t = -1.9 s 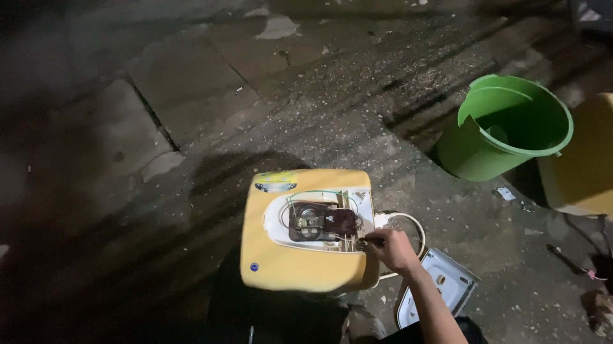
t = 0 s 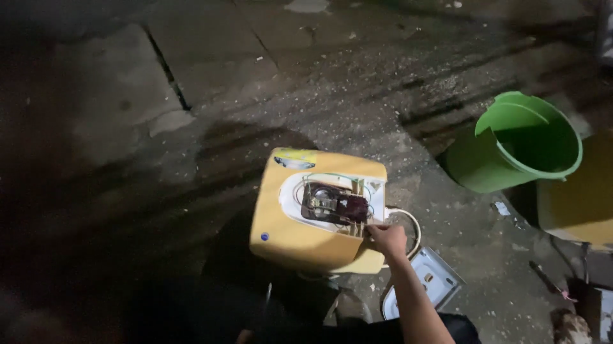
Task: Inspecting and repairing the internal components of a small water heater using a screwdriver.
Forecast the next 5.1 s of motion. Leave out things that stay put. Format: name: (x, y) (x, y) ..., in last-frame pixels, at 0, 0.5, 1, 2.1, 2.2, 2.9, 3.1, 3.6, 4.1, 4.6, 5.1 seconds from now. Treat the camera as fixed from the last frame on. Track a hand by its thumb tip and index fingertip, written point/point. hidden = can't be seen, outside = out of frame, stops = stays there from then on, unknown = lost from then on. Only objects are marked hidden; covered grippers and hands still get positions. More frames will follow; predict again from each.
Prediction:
screwdriver with dark handle: hidden hidden (315, 298) (383, 235) (387, 235) hidden hidden hidden hidden hidden hidden
right hand: (369, 231)/(373, 231) (375, 228)/(376, 231) (378, 233)/(381, 235) (365, 242)/(376, 241) (363, 242)/(376, 241) (364, 247)/(376, 245) (362, 245)/(375, 245) (364, 246)/(375, 245) (366, 243)/(379, 241) (365, 244)/(377, 241) (372, 244)/(381, 239)

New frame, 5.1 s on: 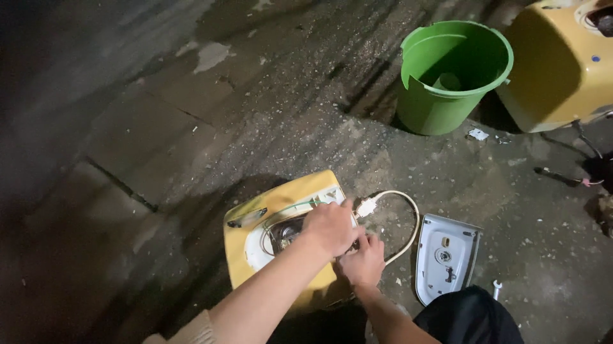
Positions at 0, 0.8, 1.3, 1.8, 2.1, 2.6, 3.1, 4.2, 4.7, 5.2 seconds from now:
left hand: (356, 223)/(345, 210) (357, 230)/(361, 216) (341, 235)/(350, 216) (357, 228)/(350, 210) (343, 231)/(351, 213) (354, 227)/(346, 213) (363, 220)/(350, 212) (354, 226)/(353, 209) (352, 228)/(347, 213) (359, 231)/(357, 214)
right hand: (348, 245)/(355, 235) (343, 247)/(354, 235) (346, 252)/(350, 238) (345, 249)/(353, 237) (346, 249)/(352, 237) (343, 250)/(353, 239) (344, 251)/(347, 246) (344, 250)/(353, 240) stops

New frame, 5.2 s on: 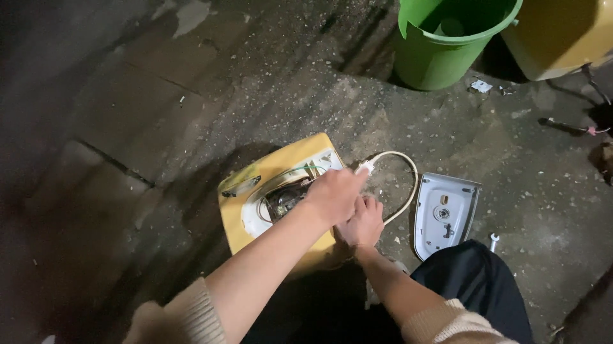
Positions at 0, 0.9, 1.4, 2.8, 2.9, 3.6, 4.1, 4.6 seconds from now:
screwdriver with dark handle: hidden (327, 215) (319, 207) hidden hidden (302, 221) (290, 216) (292, 240)
left hand: (357, 198)/(355, 181) (332, 198)/(318, 201) (339, 192)/(318, 204) (334, 203)/(331, 203) (344, 205)/(345, 207) (297, 229)/(289, 226) (298, 213)/(293, 211) (296, 231)/(285, 231)
right hand: (342, 217)/(352, 204) (337, 213)/(351, 209) (337, 213)/(348, 209) (332, 212)/(348, 206) (341, 214)/(351, 203) (329, 210)/(344, 203) (345, 208)/(348, 200) (431, 183)/(419, 183)

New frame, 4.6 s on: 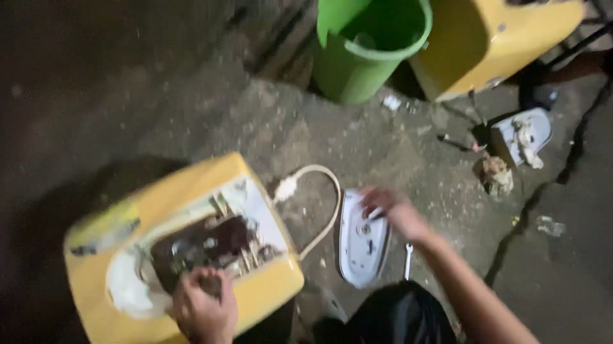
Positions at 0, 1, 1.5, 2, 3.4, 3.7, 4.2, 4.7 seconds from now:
screwdriver with dark handle: (211, 285) (234, 266) (242, 255) (239, 254) (218, 256) (206, 283) (220, 271) hidden
left hand: (216, 272)/(201, 274) (225, 262)/(203, 259) (235, 259)/(209, 257) (232, 259)/(208, 259) (228, 263)/(204, 254) (191, 309)/(177, 301) (209, 287)/(198, 273) (248, 244)/(250, 247)
right hand: (370, 201)/(357, 199) (351, 229)/(353, 222) (270, 234)/(260, 228) (265, 245)/(262, 239) (258, 248)/(275, 237) (261, 248)/(274, 237) (258, 252)/(270, 241) (258, 261)/(273, 251)

